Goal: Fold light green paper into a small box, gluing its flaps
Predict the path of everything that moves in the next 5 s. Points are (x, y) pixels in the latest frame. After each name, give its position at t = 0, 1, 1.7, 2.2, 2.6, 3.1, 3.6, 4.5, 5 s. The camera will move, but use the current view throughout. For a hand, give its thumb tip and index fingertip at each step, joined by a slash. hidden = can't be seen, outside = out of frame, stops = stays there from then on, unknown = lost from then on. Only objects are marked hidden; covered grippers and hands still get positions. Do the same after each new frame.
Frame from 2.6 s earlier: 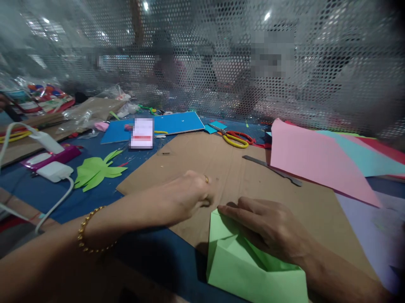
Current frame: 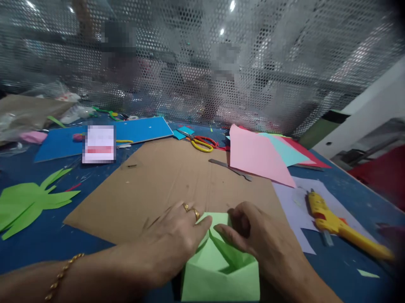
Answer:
left hand: (198, 229)/(207, 227) (204, 242)/(218, 233) (206, 241)/(219, 229) (205, 247)/(222, 227) (204, 238)/(223, 226) (207, 239)/(221, 226) (205, 242)/(221, 227) (203, 239)/(218, 227) (196, 244)/(217, 233)
right hand: (225, 226)/(237, 224) (227, 218)/(230, 217) (236, 223)/(231, 219) (236, 224)/(226, 216) (235, 228)/(222, 218) (235, 228)/(219, 221) (236, 227)/(219, 221) (235, 228)/(217, 225) (243, 227)/(229, 221)

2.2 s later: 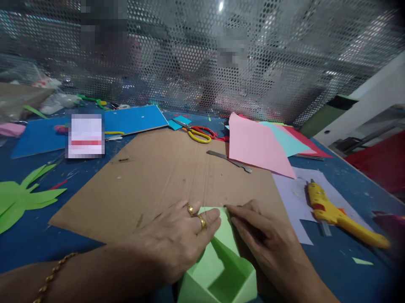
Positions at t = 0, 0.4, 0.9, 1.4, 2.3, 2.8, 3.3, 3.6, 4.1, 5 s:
left hand: (203, 243)/(221, 222) (201, 235)/(222, 221) (205, 235)/(219, 220) (203, 239)/(220, 221) (201, 234)/(216, 222) (194, 240)/(215, 228) (196, 237)/(216, 228) (200, 235)/(221, 219) (201, 234)/(223, 221) (191, 224)/(215, 208)
right hand: (235, 219)/(224, 210) (235, 223)/(221, 213) (235, 224)/(217, 217) (235, 222)/(218, 217) (235, 223)/(216, 220) (242, 221)/(228, 216) (236, 226)/(219, 220) (236, 225)/(219, 219) (240, 226)/(223, 224) (234, 235)/(216, 217)

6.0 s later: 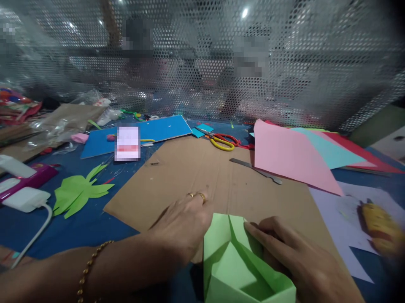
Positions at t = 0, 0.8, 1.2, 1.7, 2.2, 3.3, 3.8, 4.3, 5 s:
light green folded paper box: (240, 266) (238, 274) (238, 272) (235, 270) (236, 273) (236, 274) (232, 263) (231, 263) (234, 266)
left hand: (200, 222)/(207, 224) (200, 223)/(210, 229) (205, 235)/(211, 235) (200, 232)/(208, 234) (202, 236)/(208, 239) (198, 248)/(208, 242) (210, 223)/(209, 220) (215, 231)/(212, 222) (221, 245)/(215, 227)
right hand: (261, 254)/(243, 226) (261, 254)/(242, 236) (258, 258)/(240, 242) (258, 264)/(239, 240) (262, 264)/(242, 245) (256, 254)/(242, 238) (254, 228)/(249, 234) (249, 228)/(246, 227) (240, 236)/(238, 225)

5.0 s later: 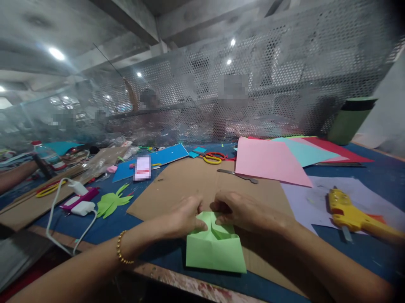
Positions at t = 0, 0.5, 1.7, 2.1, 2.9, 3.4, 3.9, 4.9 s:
light green folded paper box: (215, 242) (216, 216) (210, 217) (211, 213) (213, 218) (213, 220) (213, 218) (212, 223)
left hand: (205, 227)/(200, 215) (213, 197)/(211, 197) (207, 195)/(201, 204) (205, 192)/(201, 200) (211, 191)/(201, 204) (211, 194)/(200, 205) (211, 193)/(204, 204) (211, 196)/(200, 206)
right hand: (219, 221)/(217, 213) (216, 191)/(220, 199) (213, 186)/(213, 192) (219, 197)/(210, 186) (215, 190)/(216, 193) (212, 190)/(210, 192) (216, 191)/(213, 185) (216, 192)/(211, 195)

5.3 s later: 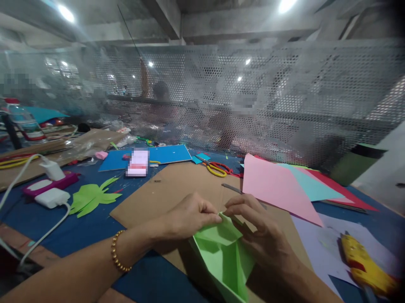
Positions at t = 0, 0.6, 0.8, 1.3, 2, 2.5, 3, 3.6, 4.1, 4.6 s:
light green folded paper box: (224, 256) (223, 250) (224, 250) (223, 250) (223, 253) (222, 254) (223, 255) (223, 255) (225, 257) (225, 265)
left hand: (224, 220)/(208, 230) (224, 219)/(223, 230) (225, 219)/(226, 229) (228, 219)/(233, 219) (228, 221)/(233, 219) (228, 218)/(227, 227) (226, 217)/(227, 225) (224, 214)/(223, 224) (226, 217)/(223, 226) (220, 222)/(219, 232)
right hand: (232, 219)/(226, 221) (232, 218)/(225, 219) (232, 218)/(227, 220) (230, 216)/(230, 221) (231, 218)/(225, 219) (231, 216)/(225, 223) (238, 216)/(226, 221) (229, 210)/(231, 223) (226, 214)/(229, 225) (224, 217)/(230, 230)

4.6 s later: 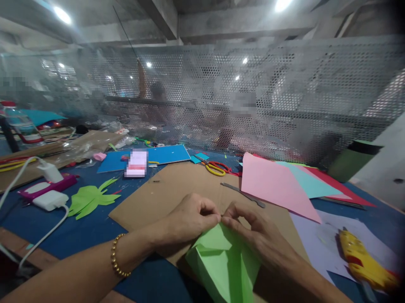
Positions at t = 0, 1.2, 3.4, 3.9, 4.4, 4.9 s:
light green folded paper box: (224, 263) (224, 250) (216, 250) (218, 255) stops
yellow hot glue gun: (363, 264) (363, 264) (297, 220) (291, 225) stops
left hand: (219, 220)/(218, 231) (228, 217)/(217, 227) (219, 226)/(212, 232) (223, 232)/(213, 237) stops
right hand: (223, 215)/(228, 228) (345, 238)/(330, 229) (288, 229)/(282, 242) (284, 241)/(274, 239) (286, 245)/(274, 238) (287, 246)/(272, 237)

